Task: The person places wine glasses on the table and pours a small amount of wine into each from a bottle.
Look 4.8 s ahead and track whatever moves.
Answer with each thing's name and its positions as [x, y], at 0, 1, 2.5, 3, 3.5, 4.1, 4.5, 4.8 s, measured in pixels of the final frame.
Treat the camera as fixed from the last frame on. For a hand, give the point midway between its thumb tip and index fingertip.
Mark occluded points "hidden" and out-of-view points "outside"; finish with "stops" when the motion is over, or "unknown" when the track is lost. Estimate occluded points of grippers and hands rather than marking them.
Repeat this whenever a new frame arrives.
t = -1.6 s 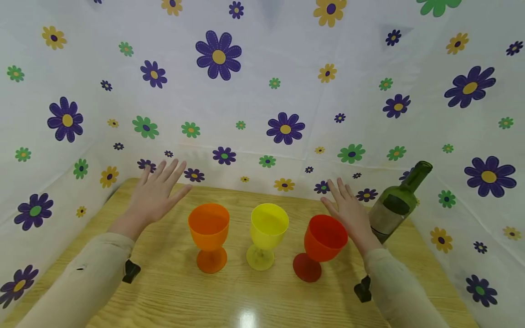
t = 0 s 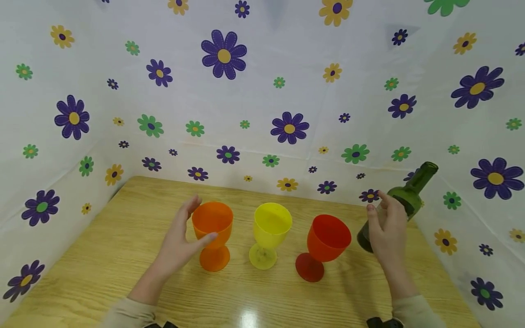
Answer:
green glass wine bottle: [398, 208] [394, 210] [389, 208] [363, 195] [329, 179] [311, 179] [302, 179] [296, 179]
left hand: [210, 212] [216, 219] stops
right hand: [372, 198] [405, 192] [390, 191] [358, 183] [323, 176] [292, 176] [278, 180] [272, 185]

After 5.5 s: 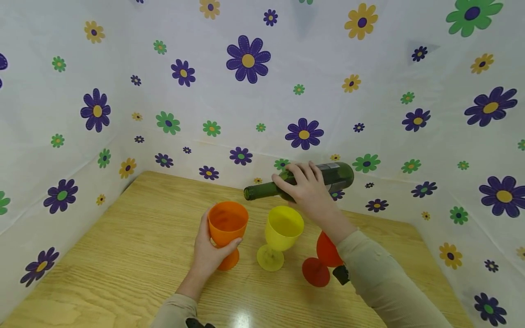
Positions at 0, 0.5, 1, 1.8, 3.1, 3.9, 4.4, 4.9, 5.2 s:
green glass wine bottle: [306, 181] [304, 181] [302, 180] [301, 179] [295, 181] [289, 182] [288, 182] stops
right hand: [279, 189] [276, 189] [274, 190] [274, 190] [267, 193] [261, 195] [259, 194] stops

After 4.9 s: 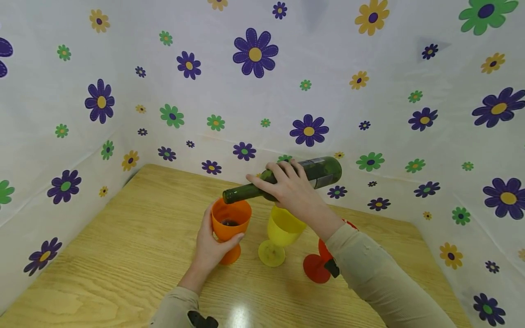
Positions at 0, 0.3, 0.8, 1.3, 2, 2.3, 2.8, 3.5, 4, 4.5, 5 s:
green glass wine bottle: [290, 179] [289, 179] [287, 181] [285, 181] [283, 182] [283, 181] [280, 181] [282, 177] [301, 175] [316, 180] [336, 186]
right hand: [261, 189] [260, 190] [260, 188] [259, 188] [259, 187] [260, 186] [257, 185] [264, 174] [292, 166] [308, 171] [328, 181]

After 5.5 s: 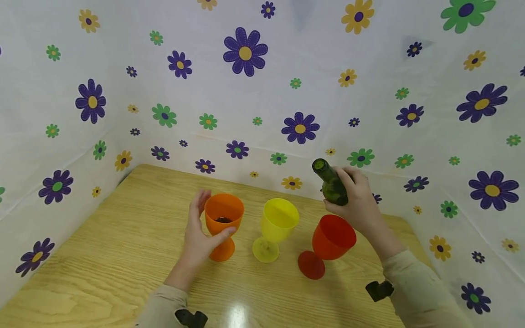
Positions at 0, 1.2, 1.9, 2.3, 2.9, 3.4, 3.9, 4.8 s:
green glass wine bottle: [337, 189] [350, 195] [351, 190] stops
left hand: [221, 206] [282, 217] [281, 213] stops
right hand: [328, 187] [325, 195] [324, 195] stops

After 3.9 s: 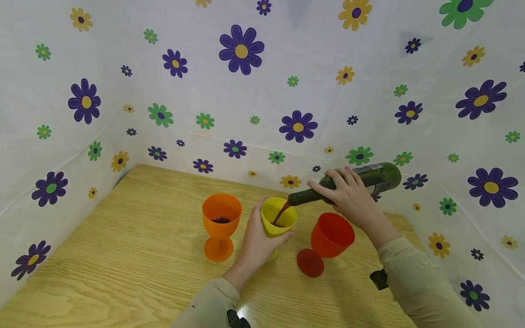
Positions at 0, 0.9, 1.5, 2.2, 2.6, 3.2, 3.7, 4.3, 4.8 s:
green glass wine bottle: [350, 184] [348, 186] [344, 189] [343, 191] [341, 193] [339, 195] [338, 190] [360, 196] [370, 204]
right hand: [319, 193] [318, 197] [315, 198] [314, 199] [315, 200] [317, 199] [330, 189] [356, 183] [365, 187]

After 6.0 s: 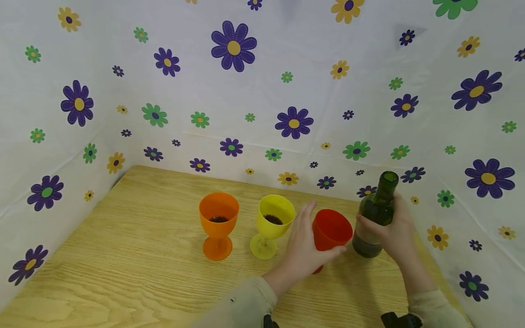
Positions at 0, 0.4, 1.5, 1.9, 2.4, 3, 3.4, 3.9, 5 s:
green glass wine bottle: [375, 217] [378, 216] [416, 226] [419, 218] [421, 212] [426, 206] [428, 203] [426, 202] [418, 208]
right hand: [370, 202] [368, 211] [371, 218] [373, 213] [374, 211] [375, 209] [376, 207] [375, 208] [369, 211]

